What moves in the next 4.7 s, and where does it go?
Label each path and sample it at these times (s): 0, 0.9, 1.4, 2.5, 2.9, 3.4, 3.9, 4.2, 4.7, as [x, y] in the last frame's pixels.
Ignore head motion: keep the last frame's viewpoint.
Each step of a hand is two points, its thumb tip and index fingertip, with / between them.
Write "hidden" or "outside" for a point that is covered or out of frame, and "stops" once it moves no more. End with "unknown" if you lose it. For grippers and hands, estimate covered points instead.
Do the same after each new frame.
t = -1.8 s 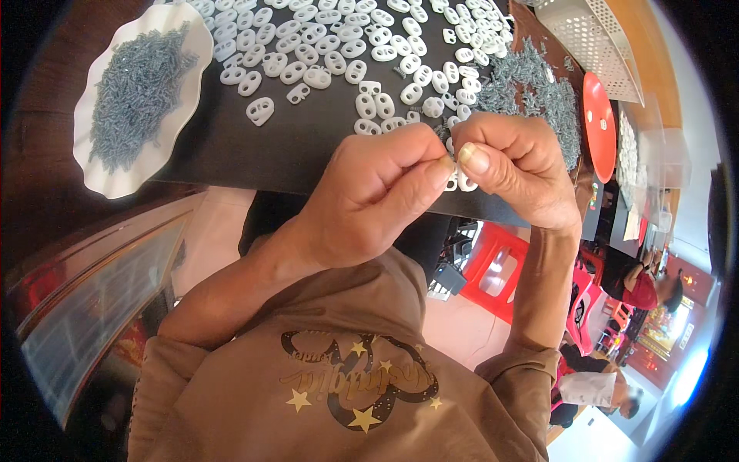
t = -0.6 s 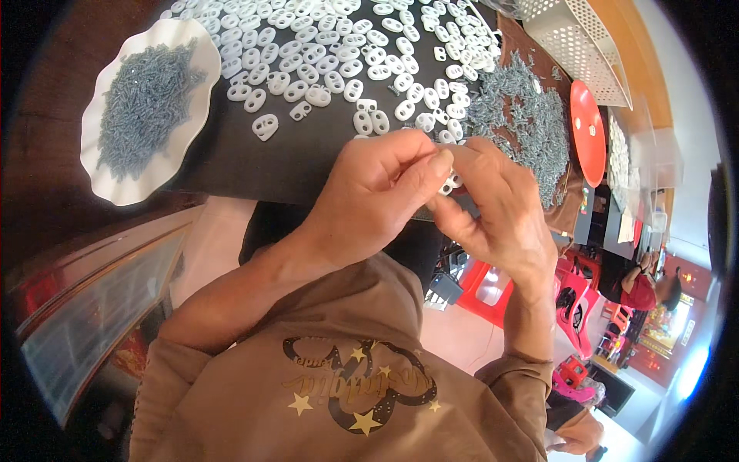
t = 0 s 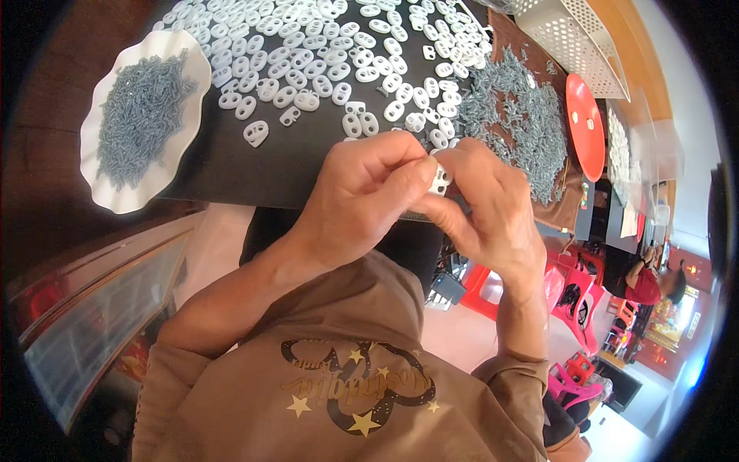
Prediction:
white oval cord lock housing: [442, 177] [424, 187] [424, 187] [430, 192] [428, 173] [421, 163] [422, 161] [421, 164] [423, 177]
left hand: [427, 166]/[419, 192] [409, 174]/[391, 189] [406, 173]/[392, 192] [413, 179]/[405, 199] [417, 162]/[404, 191] [408, 153]/[392, 181] [406, 150]/[392, 181] [405, 152]/[391, 183] [412, 161]/[400, 189]
right hand: [411, 203]/[437, 167] [407, 204]/[431, 189] [407, 205]/[439, 193] [447, 189]/[445, 200] [439, 183]/[433, 191] [425, 183]/[423, 196] [430, 177]/[428, 185] [423, 182]/[417, 187] [441, 172]/[436, 182]

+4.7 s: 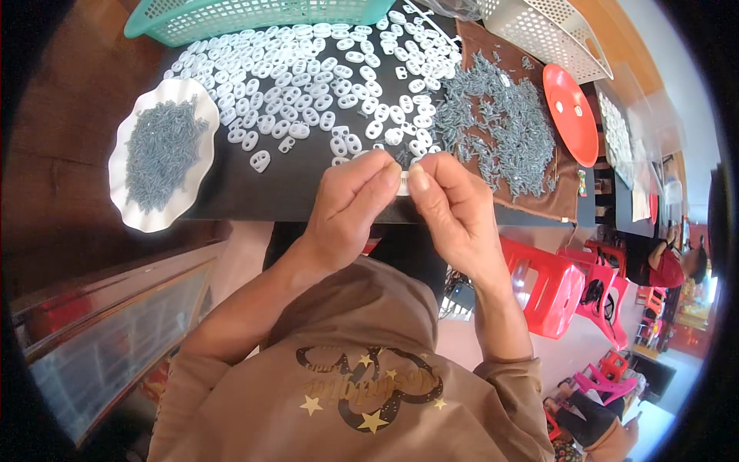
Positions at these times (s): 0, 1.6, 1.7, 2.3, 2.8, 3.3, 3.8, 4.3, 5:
white cord lock plunger: hidden hidden hidden [400, 76] [394, 75] [396, 146] [399, 185] [395, 190] [424, 196]
left hand: [390, 169]/[385, 196] [414, 195]/[400, 208] [414, 196]/[400, 209] [415, 198]/[401, 209] [414, 195]/[400, 207] [381, 159]/[387, 177] [392, 191]/[398, 203] [390, 183]/[397, 193] [416, 195]/[409, 205]
right hand: [415, 175]/[416, 186] [408, 105]/[391, 90] [409, 104]/[391, 89] [419, 76]/[420, 69] [413, 82]/[411, 72] [417, 138]/[414, 137] [413, 187]/[424, 192] [459, 190]/[462, 183] [540, 132]/[543, 132]

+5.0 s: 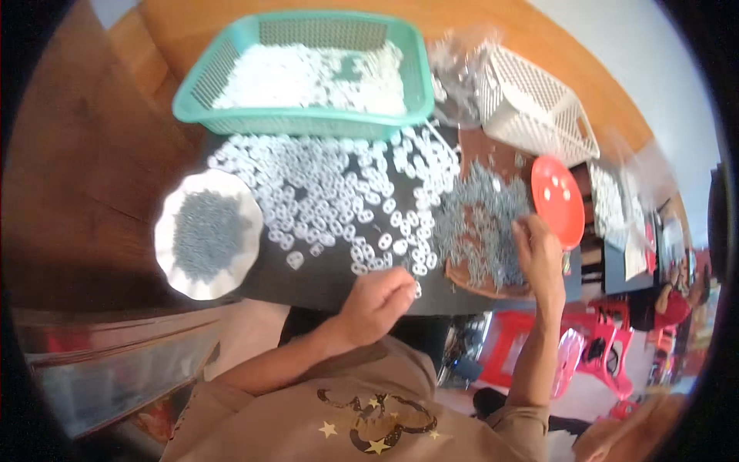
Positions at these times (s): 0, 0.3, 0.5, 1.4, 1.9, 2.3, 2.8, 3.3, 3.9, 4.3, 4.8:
white cord lock plunger: [416, 290] [409, 285] [416, 287] [394, 285] [388, 280] [381, 283] [381, 282] [380, 282] [386, 280] stops
left hand: [409, 289]/[404, 296] [403, 285]/[398, 295] [404, 285]/[400, 296] [392, 284]/[387, 293] [381, 281]/[383, 292] [377, 282]/[382, 290] [372, 283]/[380, 285] [373, 281]/[379, 290] stops
right hand: [519, 224]/[522, 223] [463, 178]/[468, 183] [461, 90]/[467, 102] [421, 94]/[423, 110] [437, 107]/[442, 115] [388, 277]/[401, 282] [384, 282]/[394, 282] [407, 286]/[412, 278] [504, 221]/[516, 219] [508, 214]/[512, 212] [503, 215]/[507, 210]

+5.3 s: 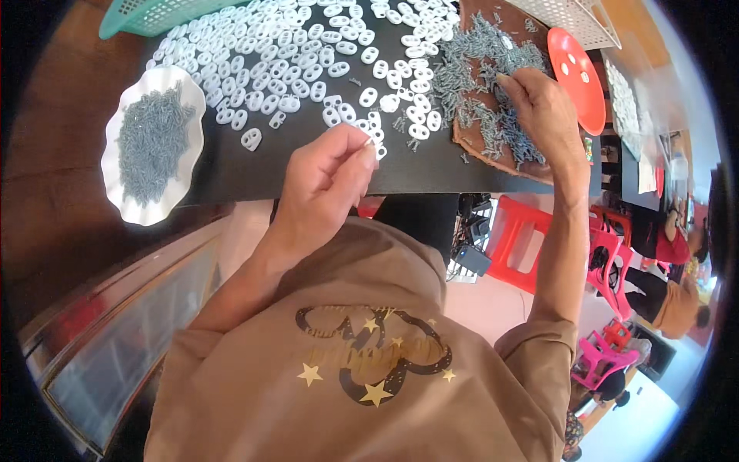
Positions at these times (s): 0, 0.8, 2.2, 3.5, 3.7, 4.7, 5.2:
white cord lock plunger: [379, 150] [402, 157] [403, 155] [401, 152] [401, 150] [394, 142] [399, 152]
left hand: [369, 154]/[371, 165] [386, 153]/[392, 169] [393, 155]/[395, 165] [393, 149]/[391, 163] [393, 147]/[391, 161] [380, 138]/[386, 155] [388, 150]/[389, 160]
right hand: [508, 82]/[517, 83] [438, 140]/[444, 133] [413, 147]/[419, 156] [411, 149]/[421, 158] [407, 145]/[414, 153] [382, 44]/[372, 34] [402, 48]/[387, 35]

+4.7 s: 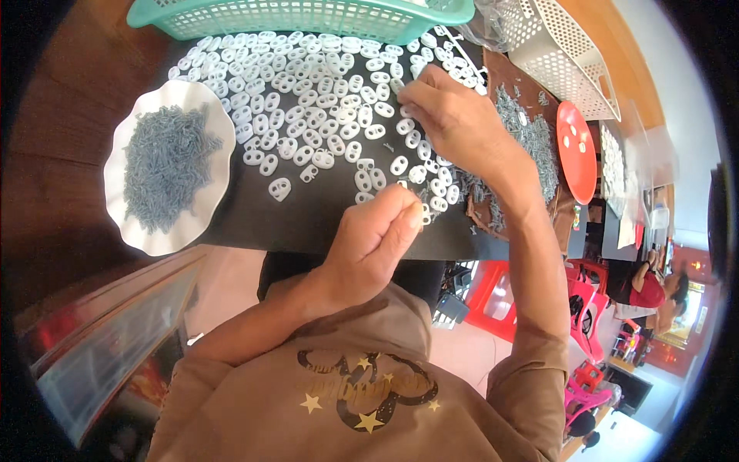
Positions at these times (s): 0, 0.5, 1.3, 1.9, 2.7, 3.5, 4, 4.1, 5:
small grey metal spring: [436, 215] [439, 223] [438, 223] [418, 212] [436, 218] [436, 219] [436, 218] [436, 218] hidden
white oval cord lock housing: hidden [421, 120] [419, 119] [413, 197] [448, 209] [444, 212] [446, 209] [446, 210] [437, 210]
left hand: [413, 211]/[413, 224] [418, 222]/[415, 229] [419, 223]/[415, 232] [392, 213]/[409, 218] [412, 222]/[416, 234] [419, 221]/[416, 235] [418, 222]/[416, 233] [417, 223]/[415, 234] [419, 215]/[422, 231]
right hand: [419, 109]/[412, 97] [438, 117]/[426, 102] [424, 117]/[423, 104] [422, 200]/[418, 196] [456, 204]/[448, 216] [451, 209]/[446, 221] [454, 204]/[448, 217] [453, 205]/[447, 218] [425, 226]/[433, 205]

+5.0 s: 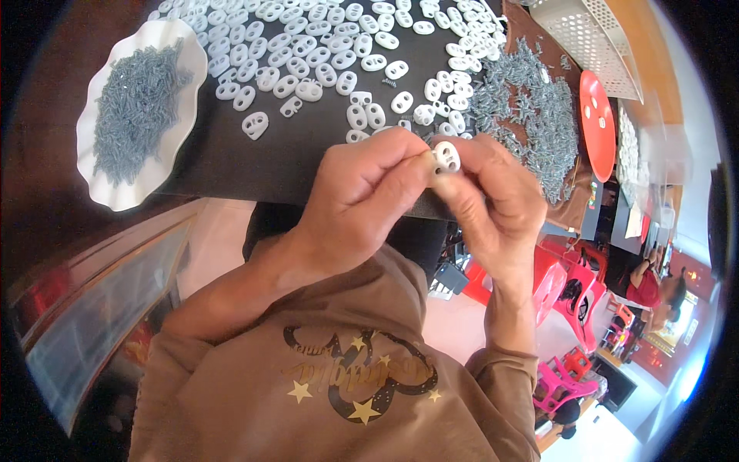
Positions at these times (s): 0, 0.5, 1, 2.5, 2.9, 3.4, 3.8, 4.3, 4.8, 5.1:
white cord lock plunger: [438, 169] [433, 188] [442, 196] [438, 177] [437, 178] [442, 195] [446, 207] [447, 209] [439, 222] [438, 227]
white oval cord lock housing: [447, 156] [443, 178] [448, 188] [446, 157] [447, 159] [449, 177] [449, 196] [451, 202] [447, 210] [447, 213]
left hand: [424, 160]/[428, 182] [428, 164]/[423, 197] [445, 161]/[430, 191] [431, 148]/[420, 184] [431, 150]/[417, 183] [433, 166]/[426, 191] [437, 182]/[422, 205] [443, 189]/[411, 213] [436, 197]/[415, 214] [437, 199]/[416, 215]
right hand: [432, 175]/[443, 149] [432, 198]/[440, 163] [422, 203]/[444, 151] [458, 174]/[449, 184] [458, 177]/[448, 184] [425, 204]/[455, 169] [416, 220]/[447, 183] [417, 220]/[448, 197] [415, 237]/[443, 201] [420, 244]/[447, 206]

